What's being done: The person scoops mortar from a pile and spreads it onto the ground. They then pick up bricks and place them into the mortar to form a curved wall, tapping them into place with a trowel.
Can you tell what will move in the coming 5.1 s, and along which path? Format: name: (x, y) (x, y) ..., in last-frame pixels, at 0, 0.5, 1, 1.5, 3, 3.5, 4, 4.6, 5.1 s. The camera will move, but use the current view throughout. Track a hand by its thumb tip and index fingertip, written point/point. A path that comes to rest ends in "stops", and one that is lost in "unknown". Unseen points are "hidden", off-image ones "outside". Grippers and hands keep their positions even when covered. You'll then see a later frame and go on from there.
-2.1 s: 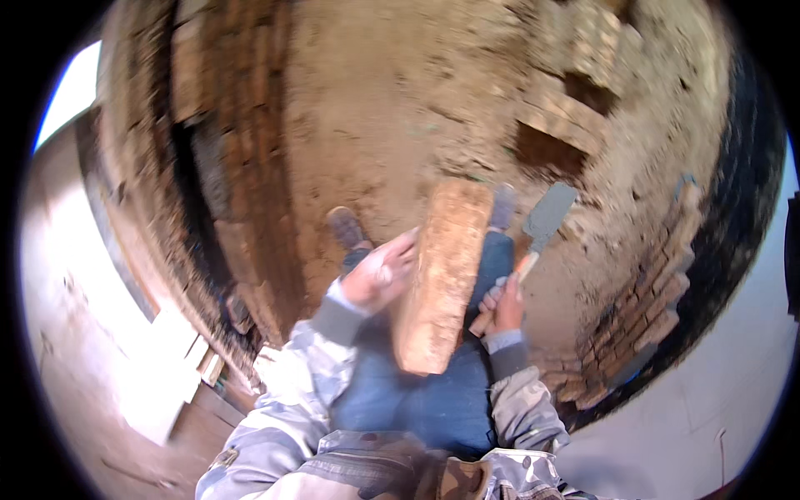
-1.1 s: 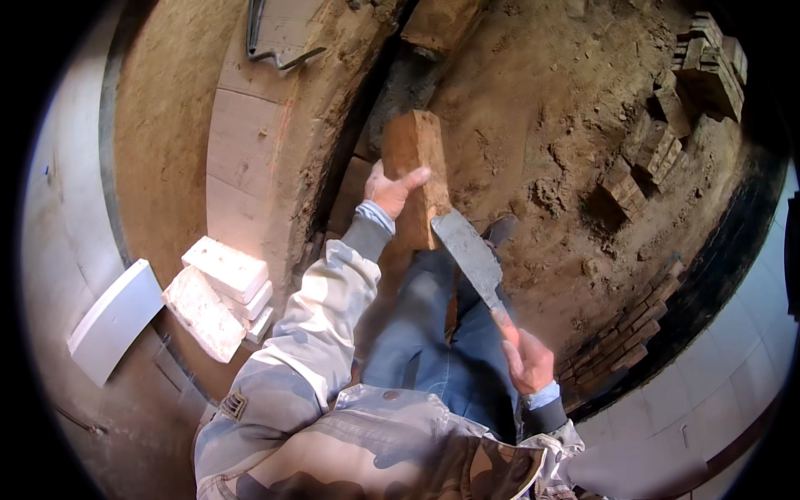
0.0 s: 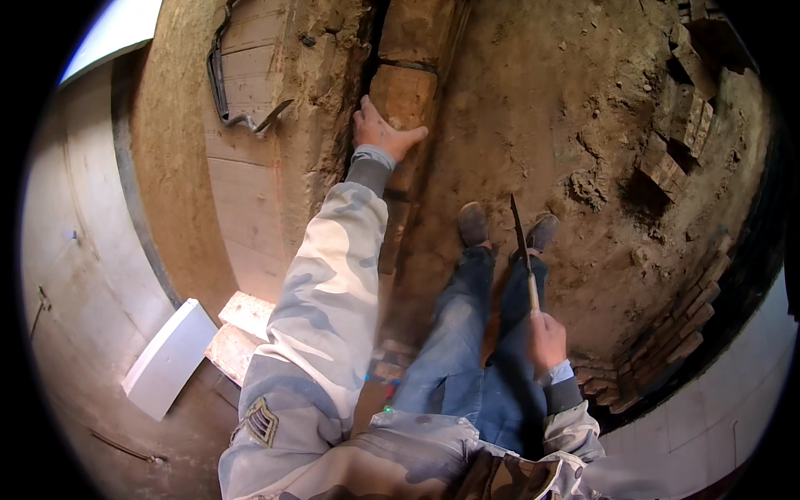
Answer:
brick trowel with wooden handle: (524, 250) (505, 251) (492, 236) (415, 190) (456, 91) outside hidden hidden hidden
orange clay brick: (400, 115) (397, 127) (398, 126) (395, 118) outside stops
left hand: (423, 132)/(360, 95) (398, 163)/(347, 140) (395, 168)/(355, 149) (390, 169)/(361, 144) (410, 190)/(374, 185) outside outside outside outside
right hand: (536, 311)/(530, 326) (516, 304)/(507, 320) (494, 292)/(492, 300) (445, 258)/(451, 257) (480, 174)/(492, 177) outside unknown

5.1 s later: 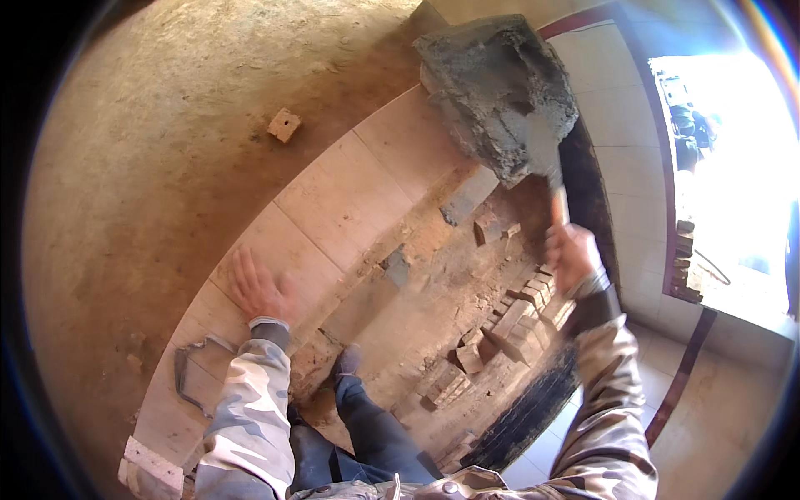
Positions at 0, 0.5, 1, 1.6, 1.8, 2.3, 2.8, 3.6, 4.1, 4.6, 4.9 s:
brick trowel with wooden handle: (549, 162) (464, 99) (507, 121) (491, 111) (494, 112) (513, 107) (445, 274) (278, 418) (235, 417) (249, 448) (246, 454)
left hand: (284, 273)/(253, 249) (284, 274)/(254, 248) (287, 276)/(255, 250) (286, 279)/(252, 253) (286, 279)/(251, 252) (286, 276)/(253, 250) (278, 270)/(252, 248) (328, 474)/(317, 474) (320, 491)/(308, 493) (295, 497)/(282, 490) (292, 499)/(281, 492)
right hand: (554, 222)/(551, 232) (446, 144)/(435, 156) (532, 155)/(534, 162) (519, 137)/(521, 162) (521, 138)/(522, 163) (537, 145)/(530, 167) (479, 325)/(478, 344) (305, 419)/(316, 411) (255, 416)/(251, 407) (284, 466)/(282, 462) (279, 477)/(286, 474)

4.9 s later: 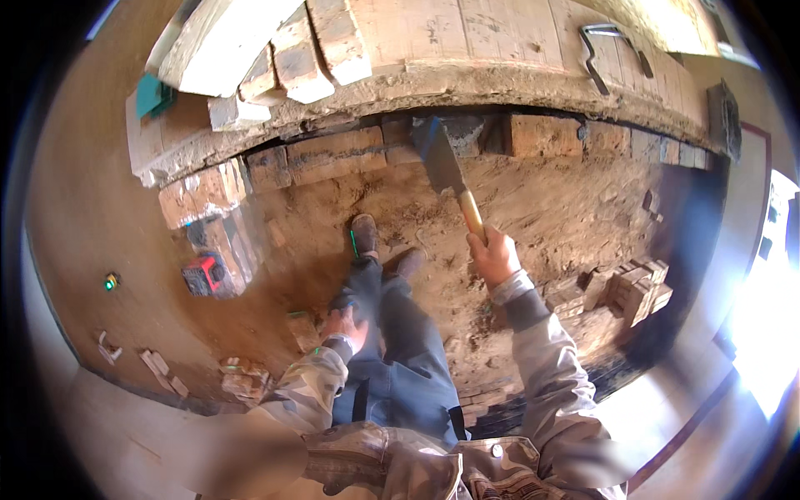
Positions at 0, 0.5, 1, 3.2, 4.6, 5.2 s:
brick trowel with wooden handle: (450, 175) (473, 177) (432, 182) (488, 274) (504, 319) (454, 329)
brown clay brick: hidden (527, 309) (527, 309) (527, 309) (496, 315) (465, 278)
left hand: (363, 324)/(347, 306) (367, 333)/(351, 313) (352, 324)/(339, 302) (353, 294)/(343, 275) (482, 315)/(461, 295) (428, 274)/(429, 250)
right hand: (473, 238)/(481, 242) (475, 231)/(468, 246) (456, 232)/(448, 255) (451, 295)/(440, 302) (484, 338)/(477, 347) (437, 346)/(432, 358)

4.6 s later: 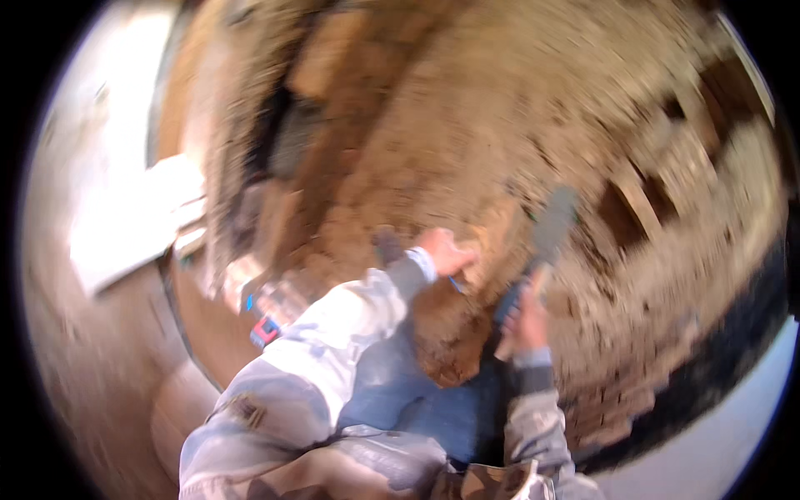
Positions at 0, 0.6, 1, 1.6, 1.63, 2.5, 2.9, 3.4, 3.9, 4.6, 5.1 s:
brick trowel with wooden handle: (546, 244) (465, 296) (398, 303) (412, 293) (412, 292) (309, 212) (300, 189) (304, 140) (308, 111) (285, 210) (301, 125)
brown clay brick: (490, 247) (303, 241) (281, 164) (296, 126) (298, 125) (294, 134) stops
left hand: (476, 258)/(444, 249) (282, 258)/(314, 235) (296, 180)/(270, 149) (309, 145)/(282, 114) (311, 143)/(284, 112) (296, 164)/(287, 130) stops
right hand: (527, 288)/(523, 306) (454, 326)/(456, 343) (387, 346)/(390, 361) (391, 334)/(393, 349) (392, 333)/(395, 348) (302, 240)/(294, 258) (291, 211)/(282, 227) (299, 170)/(291, 189) (301, 174)/(308, 174) (278, 230)/(270, 245) (296, 155)/(288, 172)

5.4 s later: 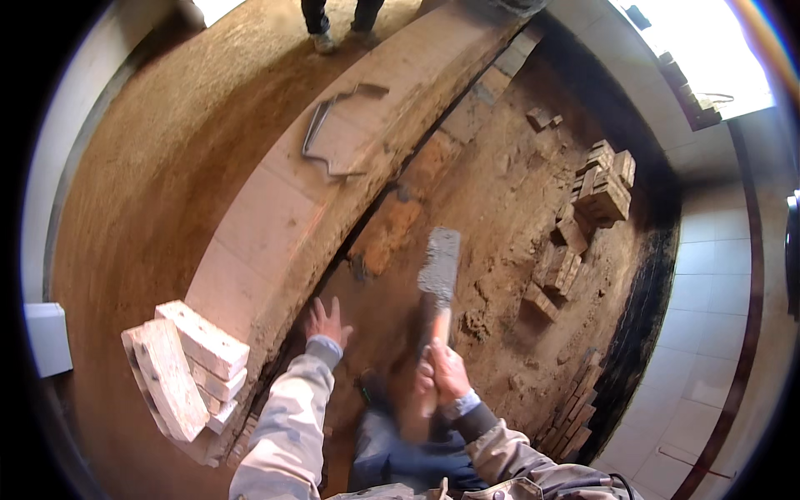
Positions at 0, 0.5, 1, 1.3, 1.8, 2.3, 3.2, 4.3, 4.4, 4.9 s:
brick trowel with wooden handle: (440, 287) (577, 49) outside outside (525, 13) (498, 7) (502, 53) (310, 343) (302, 345) (329, 375)
left hand: (350, 330)/(334, 298) (416, 157)/(400, 139) (420, 63)/(401, 48) (422, 64)/(401, 49) (423, 65)/(401, 50) (422, 65)/(400, 51) (418, 54)/(400, 52) (433, 443)/(423, 446) (437, 445)/(425, 448) (414, 470)/(403, 467)
right hand: (436, 338)/(431, 355) (559, 85)/(556, 94) (549, 18)/(556, 27) (544, 9)/(554, 16) (548, 20)/(560, 27) (518, 12)/(529, 24) (542, 69)/(550, 84) (336, 318)/(338, 301) (335, 321)/(335, 310) (376, 390)/(385, 383)

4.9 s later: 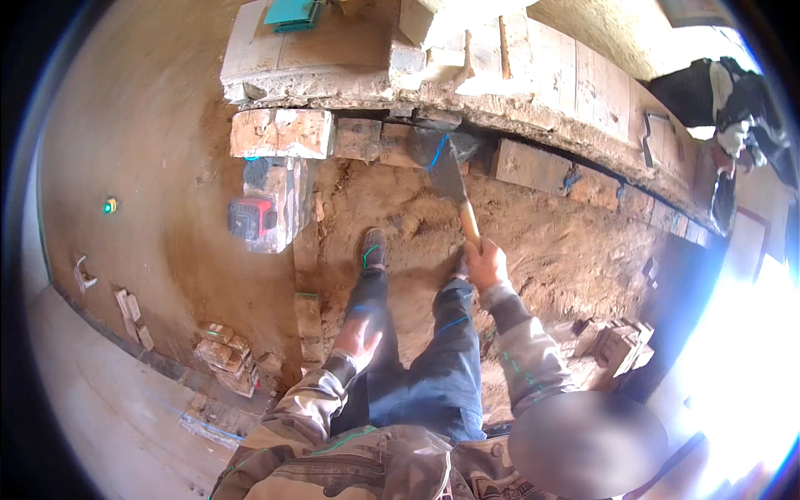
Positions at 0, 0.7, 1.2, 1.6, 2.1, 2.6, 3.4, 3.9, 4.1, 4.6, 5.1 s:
brick trowel with wooden handle: (452, 185) (421, 183) (451, 189) (492, 204) (488, 323) (509, 371) (511, 376) (545, 310) (542, 301) (489, 213) (488, 305)
tan clay brick: (527, 342) (527, 342) (527, 342) (527, 342) (527, 342) (527, 342) (516, 363) (505, 334) (467, 320) (423, 266) (434, 180)
left hand: (380, 334)/(369, 320) (372, 341)/(359, 326) (377, 343)/(366, 328) (390, 338)/(381, 319) (368, 288)/(354, 276) (514, 320)/(524, 312) (527, 360)/(515, 347) (509, 338)/(507, 319) (449, 296)/(462, 284) (418, 283)/(425, 230) (429, 200)/(441, 139)
right hand: (471, 242)/(478, 247) (421, 230)/(418, 250) (454, 228)/(446, 247) (486, 246)/(476, 264) (464, 360)/(451, 366) (492, 384)/(485, 386) (495, 387)/(488, 389) (520, 356)/(501, 364) (510, 353)/(496, 361) (470, 319)/(493, 295) (472, 366)/(482, 350)

